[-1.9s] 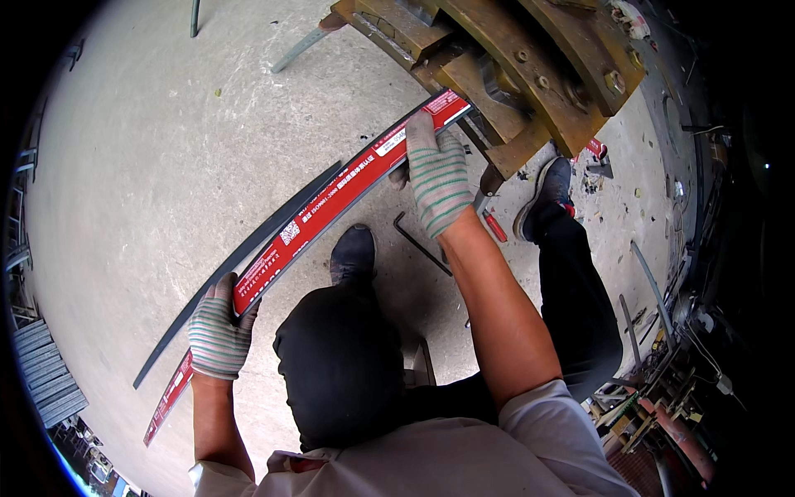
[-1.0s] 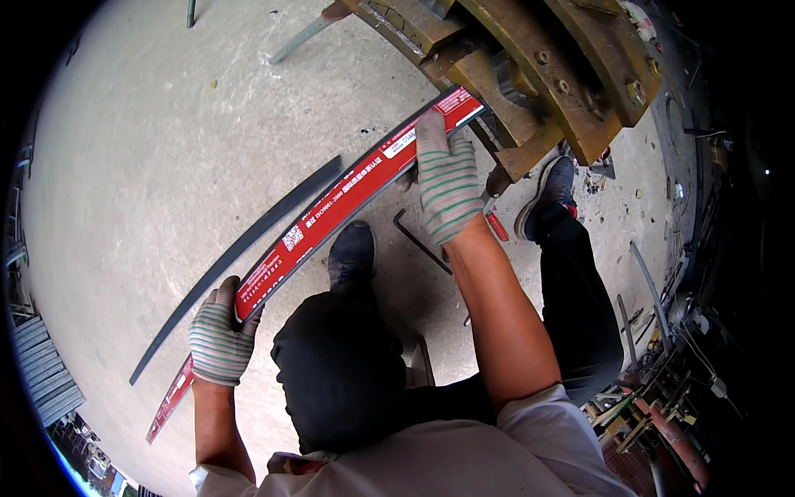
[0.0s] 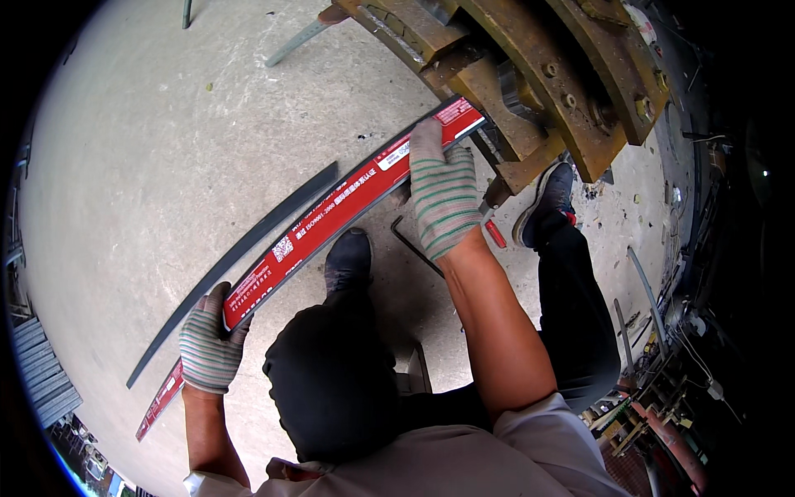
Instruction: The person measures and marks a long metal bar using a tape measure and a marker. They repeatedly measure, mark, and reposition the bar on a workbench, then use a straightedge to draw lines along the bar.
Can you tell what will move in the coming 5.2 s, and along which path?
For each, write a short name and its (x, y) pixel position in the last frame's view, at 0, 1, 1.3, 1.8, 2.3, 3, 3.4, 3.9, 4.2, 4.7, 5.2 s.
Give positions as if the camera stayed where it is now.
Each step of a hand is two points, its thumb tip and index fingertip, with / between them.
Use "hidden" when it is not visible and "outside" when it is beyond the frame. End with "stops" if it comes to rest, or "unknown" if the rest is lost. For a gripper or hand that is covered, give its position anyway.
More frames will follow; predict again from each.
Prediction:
long metal bar with red label film: (291, 240) (297, 248) (302, 250) (294, 239) (295, 242) (289, 234) (289, 236) (300, 224) (306, 213) (304, 207) (421, 301)
left hand: (246, 314)/(225, 281) (244, 330)/(225, 293) (251, 328)/(234, 292) (245, 320)/(228, 286) (247, 315)/(227, 280) (242, 311)/(224, 277) (242, 310)/(226, 279) (245, 305)/(231, 275) (255, 295)/(242, 263) (269, 278)/(254, 250) (436, 380)/(438, 315)
right hand: (428, 113)/(407, 151) (436, 112)/(415, 148) (433, 116)/(418, 153) (433, 108)/(412, 148) (427, 109)/(413, 147) (409, 109)/(384, 122) (395, 106)/(381, 117) (412, 92)/(385, 111) (352, 146)/(340, 162) (380, 228)/(385, 222) (434, 301)/(447, 281)

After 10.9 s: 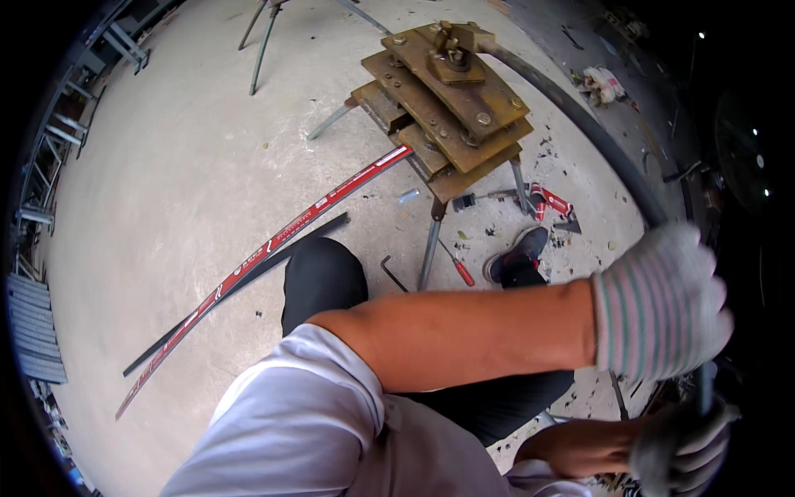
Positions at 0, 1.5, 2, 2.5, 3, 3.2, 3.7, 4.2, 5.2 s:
long metal bar with red label film: (283, 234) (334, 197) (334, 195) (342, 192) (315, 207) (273, 235) (242, 326) (252, 338) (254, 335)
long steel press lever: (609, 149) (555, 194) (569, 203) hidden hidden hidden hidden hidden hidden
left hand: (700, 333)/(687, 326) (352, 211)/(334, 194) (352, 202)/(331, 202) (358, 195)/(338, 197) (325, 212)/(307, 211) (279, 248)/(264, 242) (246, 331)/(233, 312) (254, 345)/(238, 323) (260, 345)/(238, 314)

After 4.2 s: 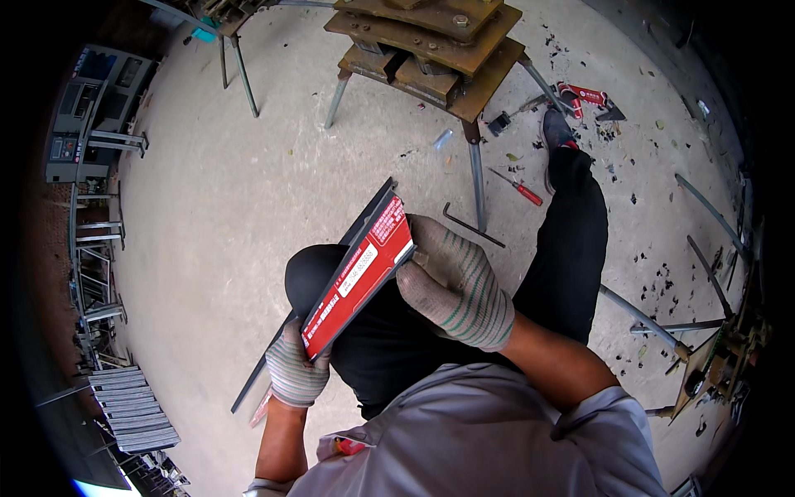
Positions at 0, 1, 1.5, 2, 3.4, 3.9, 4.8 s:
right hand: (397, 272)/(381, 236) (400, 261)/(389, 232) stops

